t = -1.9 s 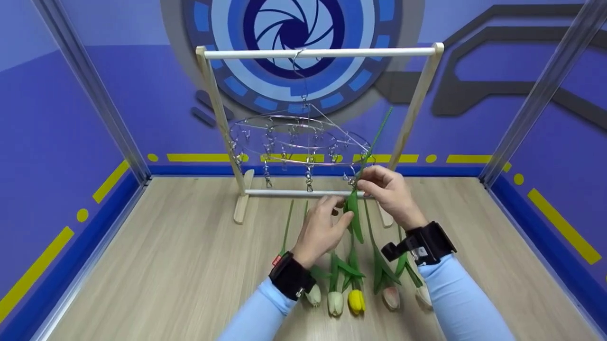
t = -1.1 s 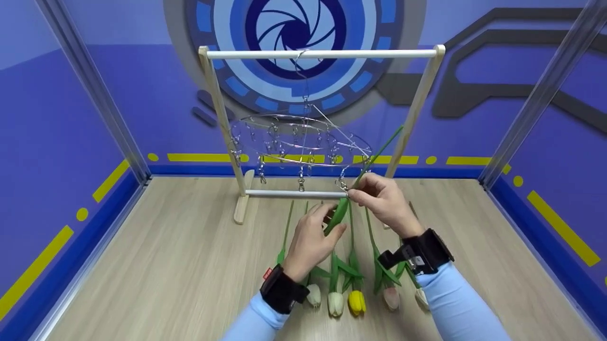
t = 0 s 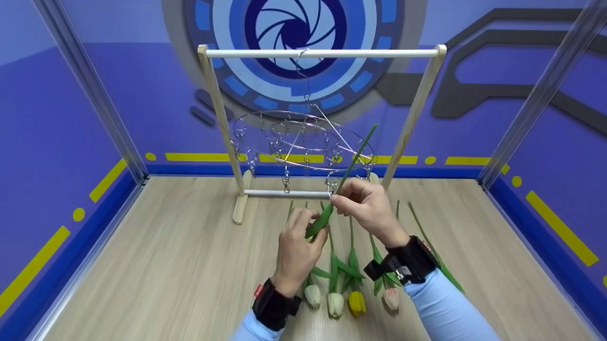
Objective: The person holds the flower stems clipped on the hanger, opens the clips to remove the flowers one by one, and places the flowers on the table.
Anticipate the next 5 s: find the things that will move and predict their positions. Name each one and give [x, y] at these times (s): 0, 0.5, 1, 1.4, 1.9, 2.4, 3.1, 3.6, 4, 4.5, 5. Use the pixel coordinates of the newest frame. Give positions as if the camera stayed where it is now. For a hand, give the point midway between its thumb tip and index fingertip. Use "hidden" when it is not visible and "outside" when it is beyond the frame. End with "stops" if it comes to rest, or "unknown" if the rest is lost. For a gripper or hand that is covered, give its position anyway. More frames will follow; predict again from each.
yellow-orange tulip with green stem: [327, 210] [324, 212] [324, 212] [324, 213] [321, 213] [317, 211] [318, 212] [316, 211] [313, 211] stops
left hand: [327, 225] [321, 226] [321, 227] [323, 228] [321, 226] [319, 223] [322, 225] [319, 225] [317, 223] [321, 226] [314, 223]
right hand: [339, 203] [340, 200] [341, 194] [334, 190] [329, 191] [331, 193] [321, 191] [325, 194] stops

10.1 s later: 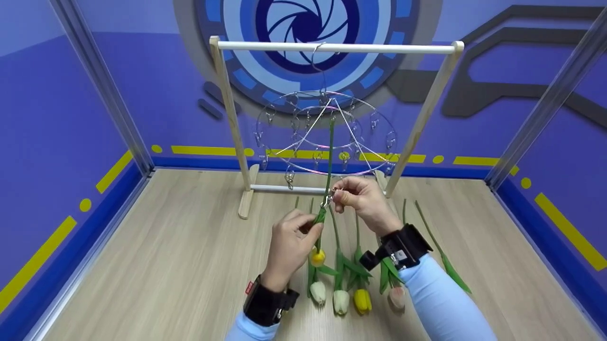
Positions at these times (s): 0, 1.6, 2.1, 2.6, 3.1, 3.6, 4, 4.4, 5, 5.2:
right hand: [336, 197] [336, 196] [336, 195] [336, 195] [337, 195] [338, 194] [338, 193] [343, 187] [353, 178] [354, 178]

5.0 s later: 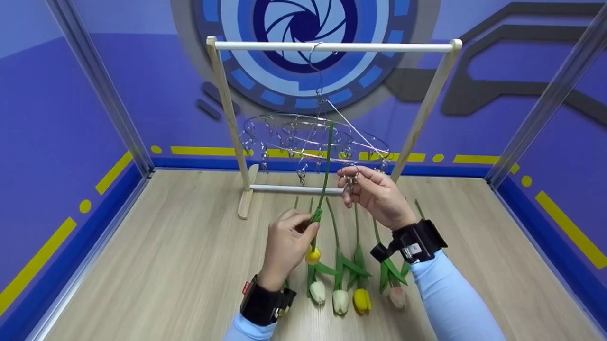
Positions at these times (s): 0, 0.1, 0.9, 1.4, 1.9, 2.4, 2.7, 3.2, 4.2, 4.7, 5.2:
yellow-orange tulip with green stem: [318, 212] [318, 212] [314, 214] [311, 218] [307, 223] [299, 229] [299, 230] [298, 233] [293, 233] [288, 232] [285, 233]
left hand: [322, 225] [322, 225] [316, 225] [312, 229] [306, 235] [298, 239] [296, 240] [297, 243] [292, 245] [290, 244] [286, 244]
right hand: [351, 178] [352, 178] [357, 187] [358, 196] [363, 202] [371, 208] [375, 212] [375, 220] [367, 226] [362, 229] [361, 229]

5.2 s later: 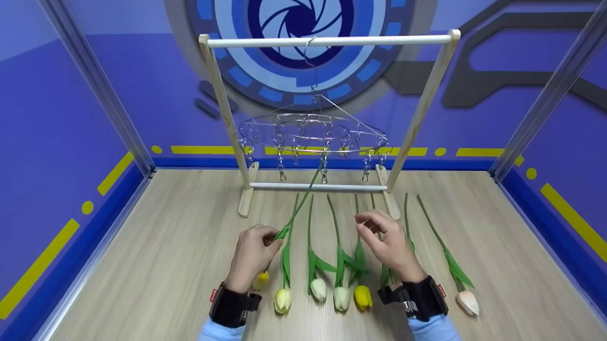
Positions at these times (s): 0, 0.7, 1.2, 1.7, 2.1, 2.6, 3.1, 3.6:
yellow-orange tulip with green stem: [285, 230] [277, 233] [275, 236] [274, 239] [272, 241] [269, 243] [268, 247] [266, 249]
left hand: [286, 242] [281, 242] [279, 243] [277, 245] [276, 247] [273, 250] [269, 252] [268, 254]
right hand: [360, 225] [357, 229] [353, 232] [348, 235] [343, 238] [340, 240] [336, 243] [334, 245]

